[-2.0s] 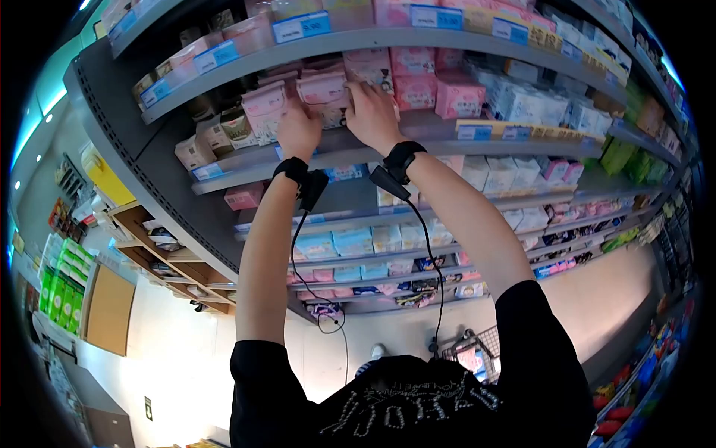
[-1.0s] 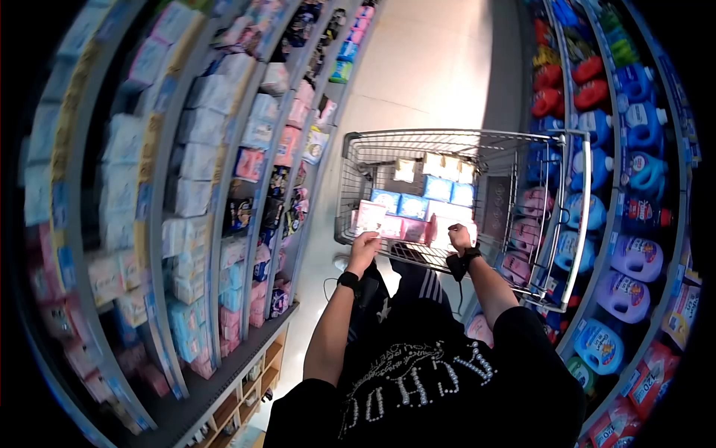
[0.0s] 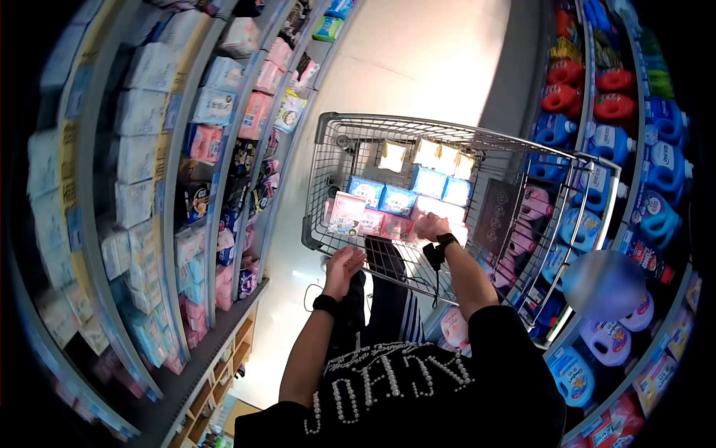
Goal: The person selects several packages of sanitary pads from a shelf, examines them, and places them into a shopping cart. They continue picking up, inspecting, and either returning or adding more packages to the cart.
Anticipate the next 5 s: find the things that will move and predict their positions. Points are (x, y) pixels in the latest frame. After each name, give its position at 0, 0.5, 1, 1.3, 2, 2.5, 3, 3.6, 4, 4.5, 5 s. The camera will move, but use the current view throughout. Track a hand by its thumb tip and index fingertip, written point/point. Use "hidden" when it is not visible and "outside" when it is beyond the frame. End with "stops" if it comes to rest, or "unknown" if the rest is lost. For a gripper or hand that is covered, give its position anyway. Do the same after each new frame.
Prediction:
pink purse-print sanitary pad pack: (418, 227) (345, 242) (353, 318) (396, 332) (407, 346) (175, 382) hidden hidden hidden hidden hidden
left hand: (349, 249)/(352, 245) (303, 256)/(310, 239) (317, 309)/(330, 293) (364, 334)/(365, 313) (365, 344)/(376, 329) (177, 381)/(174, 365) unknown
right hand: (418, 233)/(427, 215) (360, 240)/(355, 223) (372, 328)/(368, 304) (443, 330)/(424, 313) (449, 346)/(426, 329) (183, 402)/(163, 375) unknown

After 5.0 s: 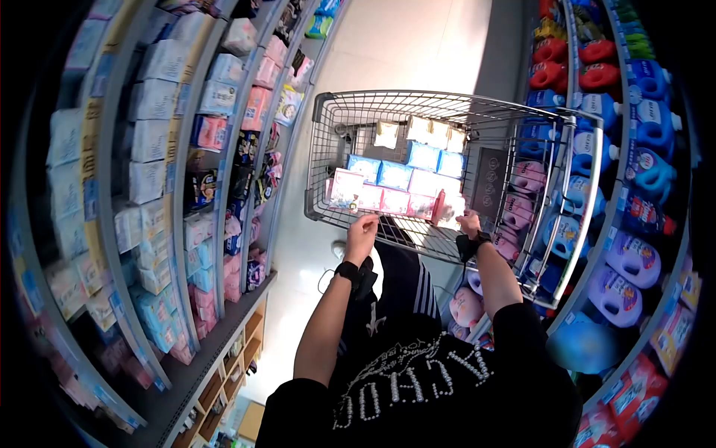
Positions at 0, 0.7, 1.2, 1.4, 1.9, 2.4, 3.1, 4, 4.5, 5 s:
pink purse-print sanitary pad pack: (441, 207) (425, 187) (325, 210) (291, 248) (303, 304) (376, 317) (188, 336) (99, 417) (91, 405) (92, 404)
left hand: (376, 219)/(377, 215) (362, 212)/(360, 209) (336, 224)/(309, 208) (284, 257)/(276, 243) (282, 302)/(292, 289) (347, 312)/(354, 294) (196, 337)/(192, 321) (105, 414)/(100, 414) (97, 399)/(93, 398) (107, 409)/(104, 417)
right hand: (456, 214)/(464, 208) (421, 190)/(445, 185) (318, 217)/(339, 189) (298, 228)/(302, 223) (319, 302)/(305, 282) (413, 314)/(385, 298) (183, 341)/(180, 324) (99, 420)/(93, 423) (101, 410)/(95, 412) (105, 407)/(100, 411)

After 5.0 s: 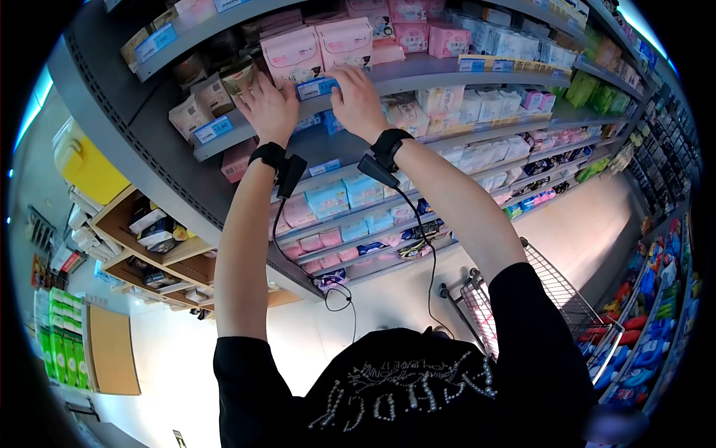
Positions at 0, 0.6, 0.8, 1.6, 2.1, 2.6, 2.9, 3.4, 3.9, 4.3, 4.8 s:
pink purse-print sanitary pad pack: hidden (492, 289) (492, 289) (478, 297) (491, 288) (518, 296) (514, 310) (512, 335) (507, 326) (483, 240) (388, 47)
left hand: (288, 84)/(261, 70) (429, 225)/(428, 222) (479, 266)/(478, 264) (488, 279)/(485, 279) (488, 281)/(482, 281) (515, 287)/(512, 289) (504, 301)/(506, 300) (503, 324)/(504, 325) (501, 319)/(502, 320) (472, 240)/(472, 235) (360, 63)/(356, 40)
right hand: (337, 86)/(330, 72) (468, 220)/(468, 212) (503, 295)/(503, 289) (487, 288)/(489, 295) (502, 283)/(499, 285) (537, 292)/(529, 287) (541, 312)/(530, 302) (533, 343)/(521, 330) (529, 331)/(517, 321) (484, 248)/(499, 234) (391, 60)/(411, 30)

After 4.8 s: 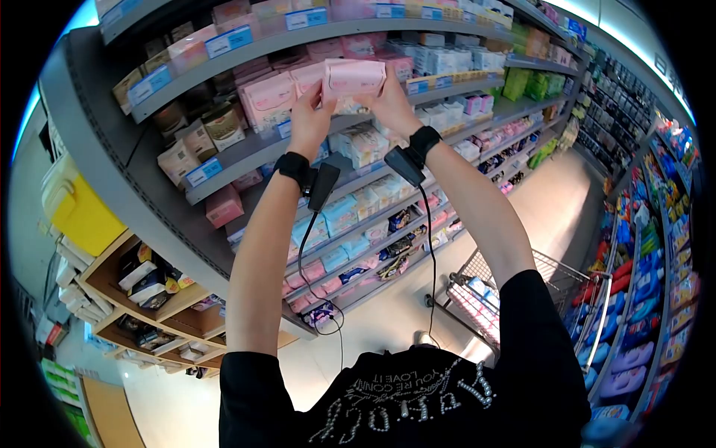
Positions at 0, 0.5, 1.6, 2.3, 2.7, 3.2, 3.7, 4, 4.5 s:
pink purse-print sanitary pad pack: (354, 83) (334, 74) (312, 89) stops
left hand: (336, 99)/(329, 80) (311, 91)/(305, 79) (296, 110)/(287, 106) (389, 246)/(389, 245) (464, 296)/(463, 296) (484, 279)/(484, 280) (478, 272)/(475, 272) (472, 274)/(470, 273) (474, 270)/(468, 270)
right hand: (359, 94)/(372, 67) (340, 79)/(345, 58) (323, 99)/(332, 72) (425, 238)/(424, 236) (497, 311)/(494, 310) (510, 301)/(505, 303) (498, 294)/(496, 295) (483, 287)/(487, 276) (480, 272)/(492, 267)

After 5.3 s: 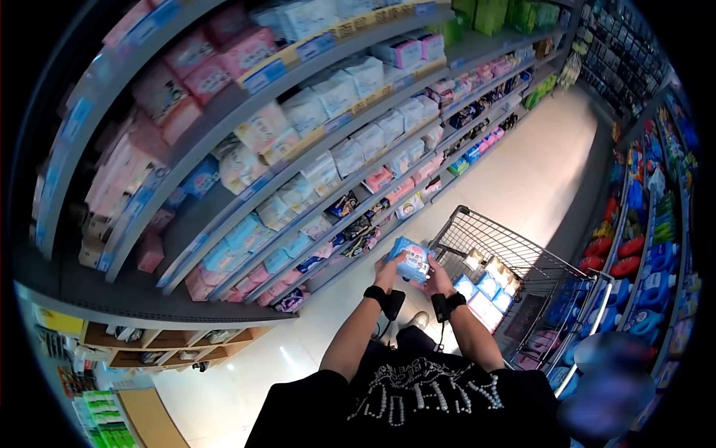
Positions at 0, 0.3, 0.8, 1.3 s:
blue sanitary pad pack: (411, 260) (394, 262) (377, 277) (356, 283)
left hand: (405, 250)/(400, 250) (369, 259)/(376, 255) (349, 278)/(356, 273) (328, 288)/(336, 282)
right hand: (430, 253)/(419, 256) (412, 256)/(403, 255) (396, 271)/(388, 265) (371, 278)/(367, 272)

